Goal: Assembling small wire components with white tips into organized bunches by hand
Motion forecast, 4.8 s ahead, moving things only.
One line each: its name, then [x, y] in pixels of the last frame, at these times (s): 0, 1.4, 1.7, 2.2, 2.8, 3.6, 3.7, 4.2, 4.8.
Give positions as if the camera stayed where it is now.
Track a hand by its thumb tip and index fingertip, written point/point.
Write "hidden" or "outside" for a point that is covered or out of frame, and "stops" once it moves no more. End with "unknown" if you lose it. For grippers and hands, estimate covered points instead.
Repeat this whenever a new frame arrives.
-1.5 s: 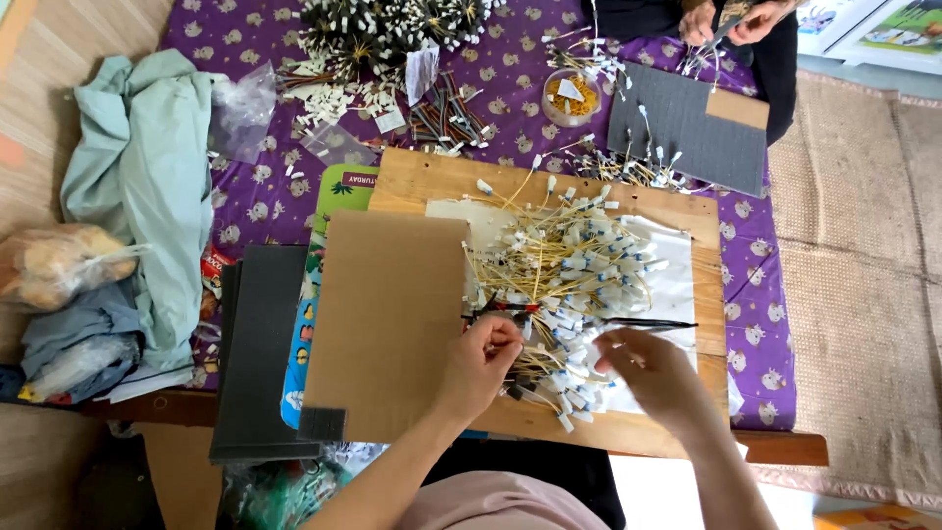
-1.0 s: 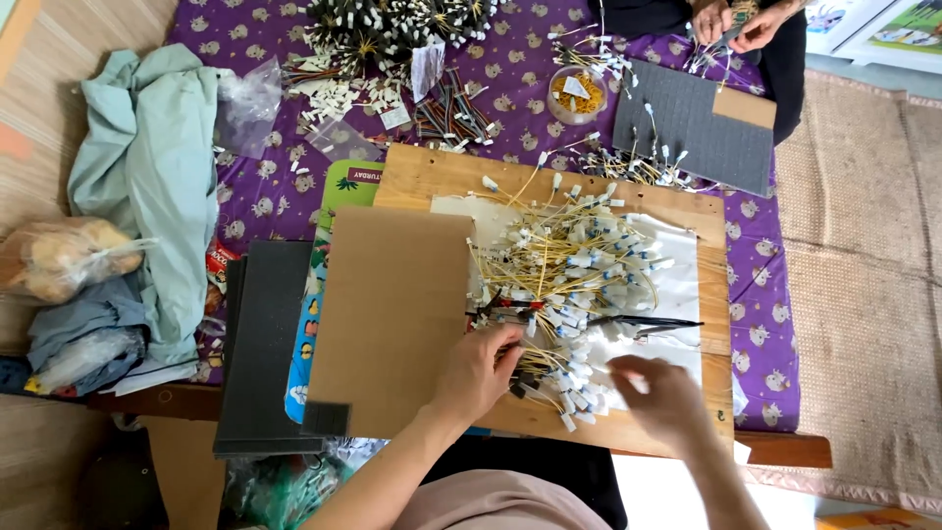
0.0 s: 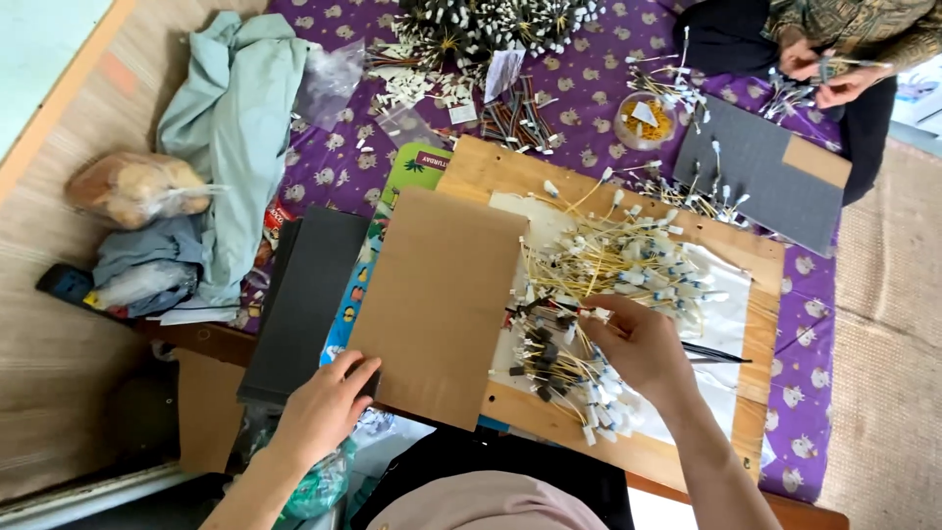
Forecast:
yellow wire with white connectors: [574, 308] [573, 304] [575, 307] [573, 308] [574, 306] [583, 312] [583, 315] [564, 323] [567, 343]
small dark foam pad: hidden [552, 323] [560, 322] [564, 324] [567, 322] [573, 314] [574, 323] [568, 317] [567, 345]
left hand: [366, 398]/[375, 363] [546, 332]/[539, 326] [555, 330]/[545, 328] [561, 333]/[549, 331] [569, 312]/[551, 317] [552, 278]/[588, 298] [574, 320]/[587, 304] [537, 287]/[557, 281] [575, 356]/[580, 301]
right hand: [585, 319]/[581, 312] [579, 317]/[580, 304] [582, 317]/[578, 305] [583, 321]/[576, 309] [585, 322]/[578, 308] [592, 324]/[590, 316] [590, 326]/[590, 316] [595, 342]/[583, 334] [580, 349]/[595, 372]

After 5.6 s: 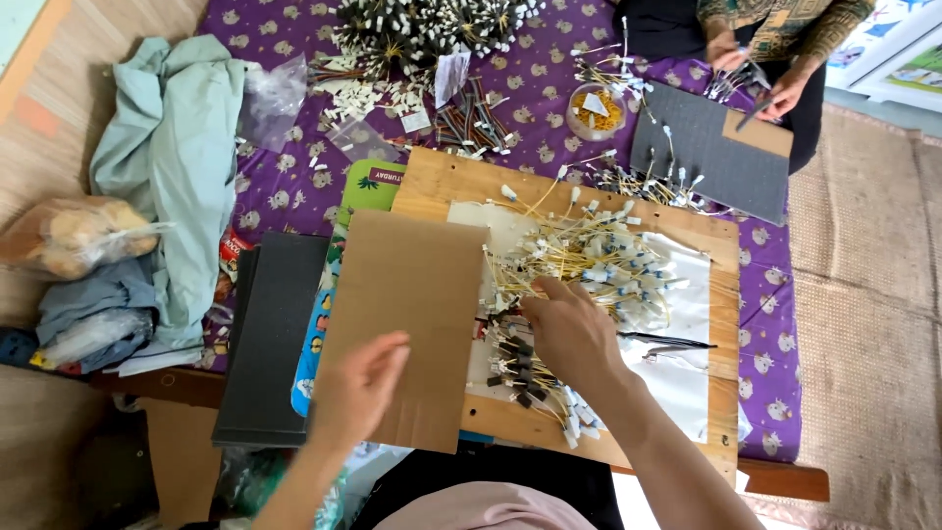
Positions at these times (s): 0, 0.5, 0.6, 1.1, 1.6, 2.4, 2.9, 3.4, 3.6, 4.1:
yellow wire with white connectors: [521, 302] [520, 309] [518, 309] [522, 308] [539, 316] [543, 310] [541, 311] [543, 311] [543, 314] [542, 323]
small dark foam pad: hidden hidden hidden hidden [402, 390] [536, 323] [536, 323] stops
left hand: [403, 356]/[408, 338] [333, 426]/[336, 392] [342, 435]/[343, 394] [347, 437]/[327, 443] [397, 416]/[393, 395] [533, 338]/[525, 332] [533, 332]/[525, 330] [527, 321]/[531, 345] [519, 320]/[550, 357] [491, 288]/[541, 310]
right hand: [541, 315]/[527, 317] [538, 319]/[527, 302] [537, 319]/[527, 302] [542, 321]/[530, 301] [554, 329]/[540, 281] [553, 318]/[540, 302] [552, 318]/[539, 304] [554, 310]/[552, 312] [547, 315]/[551, 316] [555, 334]/[559, 335]

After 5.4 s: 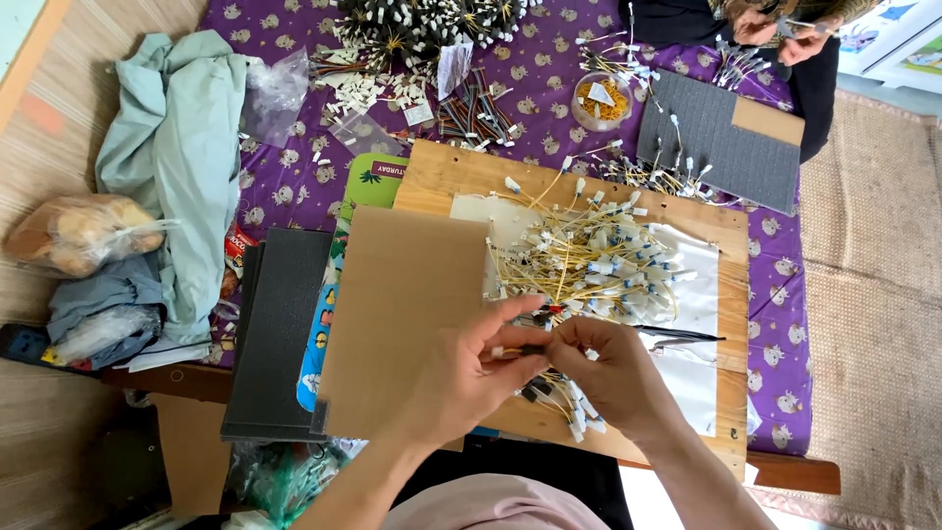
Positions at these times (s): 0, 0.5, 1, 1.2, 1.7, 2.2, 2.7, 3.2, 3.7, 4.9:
brown backing sheet with dark foam pads: [403, 324] [403, 324] [403, 324] [409, 329] [398, 344] [391, 350] stops
yellow wire with white connectors: hidden hidden [613, 224] [611, 233] [447, 365] [443, 396] [536, 304] [547, 307] [545, 309] [546, 333]
small dark foam pad: [319, 417] [319, 417] hidden hidden hidden hidden [328, 400] [520, 335] [540, 316] [546, 338]
left hand: [545, 367]/[545, 301] [497, 354]/[506, 331] [334, 424]/[333, 380] [334, 415]/[331, 389] [331, 431]/[327, 418] [321, 482]/[309, 492] [316, 412]/[313, 384] [516, 347]/[515, 337] [541, 324]/[531, 325] [546, 348]/[545, 322]
right hand: [552, 346]/[553, 367] [563, 260]/[567, 263] [616, 225]/[607, 227] [619, 219]/[606, 223] [462, 371]/[444, 365] [472, 401]/[456, 394] [540, 304]/[536, 300] [552, 315]/[541, 310] [556, 320]/[542, 308] [566, 337]/[564, 343]

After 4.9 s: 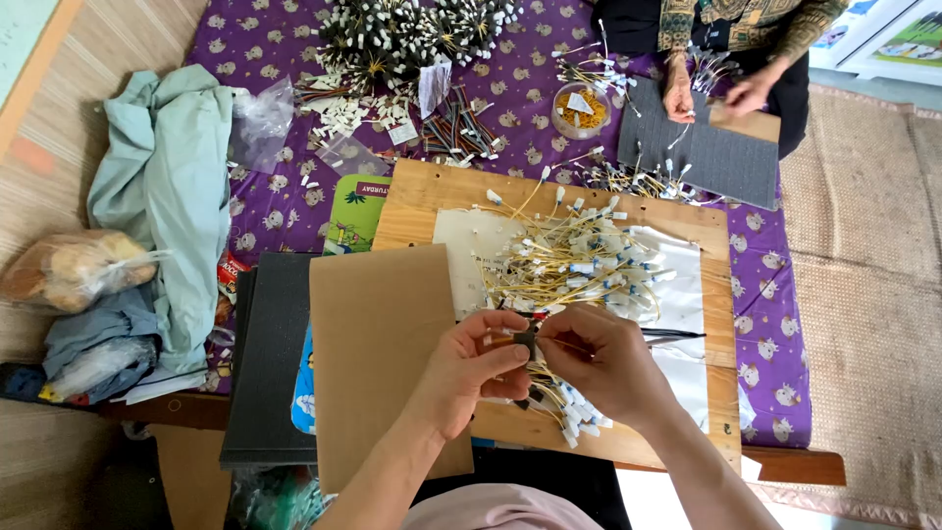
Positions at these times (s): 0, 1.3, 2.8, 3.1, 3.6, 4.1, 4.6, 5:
brown backing sheet with dark foam pads: [389, 367] [389, 367] [394, 424] [384, 390] [380, 381] [386, 367] stops
yellow wire with white connectors: [527, 339] [538, 367] hidden hidden hidden hidden hidden hidden
yellow wire with white connectors: hidden hidden [547, 166] [562, 298] [530, 311] [525, 306] [533, 317] [534, 317]
small dark foam pad: hidden hidden hidden hidden hidden [460, 287] [525, 327] [526, 327]
left hand: [527, 353]/[526, 328] [446, 300]/[437, 283] [344, 315]/[361, 304] [435, 296]/[440, 275] [458, 306]/[455, 281] [471, 290]/[448, 288] [526, 339]/[518, 335] [524, 321]/[514, 326]
right hand: [546, 341]/[544, 347] [542, 369]/[546, 355] [552, 201]/[533, 173] [567, 301]/[555, 302] [538, 318]/[525, 305] [533, 320]/[519, 293] [538, 324]/[522, 314] [539, 326]/[522, 314]

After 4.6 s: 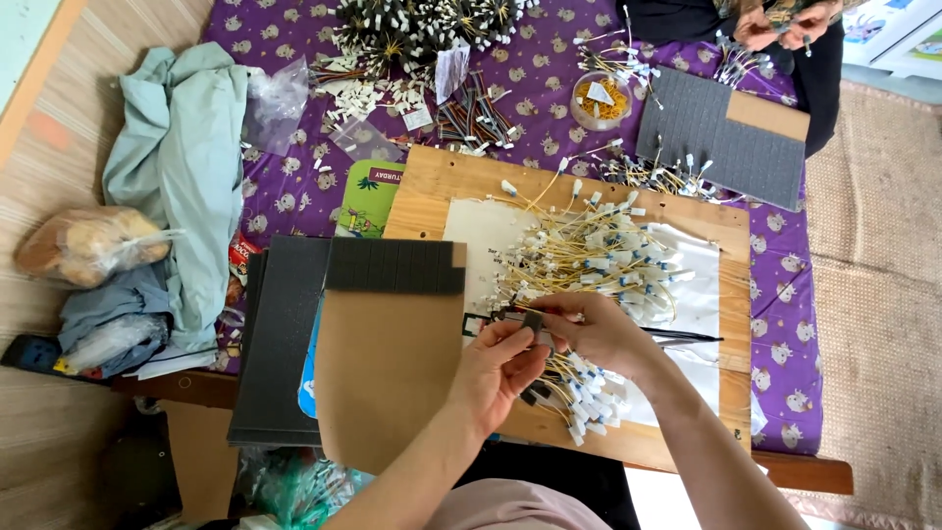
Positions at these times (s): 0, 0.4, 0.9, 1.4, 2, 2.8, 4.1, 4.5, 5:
yellow wire with white connectors: [540, 312] [541, 312] [535, 326] [528, 340] [523, 360] [566, 364] hidden hidden hidden
small dark foam pad: [531, 322] [532, 322] [526, 307] [524, 336] [516, 352] [536, 358] hidden hidden hidden
small dark foam pad: [458, 280] [458, 280] [458, 280] [458, 280] [458, 280] [458, 280] [453, 280] [466, 308] [525, 323]
left hand: [532, 334]/[524, 329] [531, 316]/[520, 320] [487, 286]/[543, 312] [533, 349]/[524, 302] [481, 316]/[510, 304] [537, 355]/[542, 352] [457, 297]/[455, 272] [467, 339]/[456, 318] [519, 338]/[510, 330]
right hand: [545, 319]/[529, 309] [546, 322]/[529, 309] [551, 330]/[548, 335] [548, 354]/[543, 349] [540, 367]/[529, 359] [642, 341]/[596, 352] [539, 317]/[541, 310] stops

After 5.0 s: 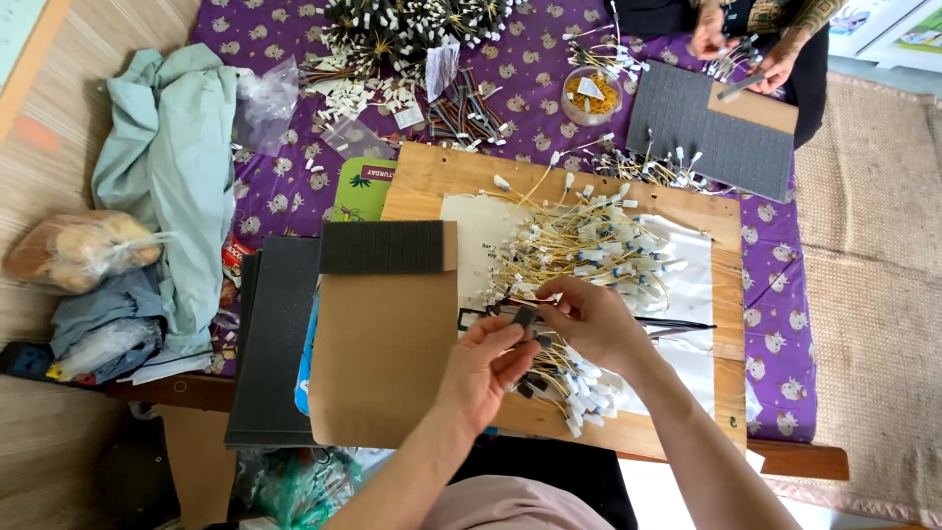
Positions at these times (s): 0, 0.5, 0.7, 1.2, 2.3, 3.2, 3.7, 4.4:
yellow wire with white connectors: [534, 300] [532, 303] [533, 303] [534, 305] [535, 319] hidden hidden hidden
yellow wire with white connectors: hidden hidden hidden hidden hidden hidden [538, 265] [517, 300]
left hand: [519, 332]/[509, 324] [527, 326]/[517, 325] [527, 323]/[517, 324] [531, 304]/[523, 316] [512, 299]/[528, 282] [528, 339]/[537, 333] [433, 237]/[437, 225] [435, 258]/[419, 243]
right hand: [543, 311]/[538, 303] [548, 311]/[537, 305] [549, 311]/[537, 306] [549, 310]/[543, 307] [555, 327]/[550, 336] [569, 271]/[563, 273] [540, 250]/[527, 237] [522, 306]/[522, 306]

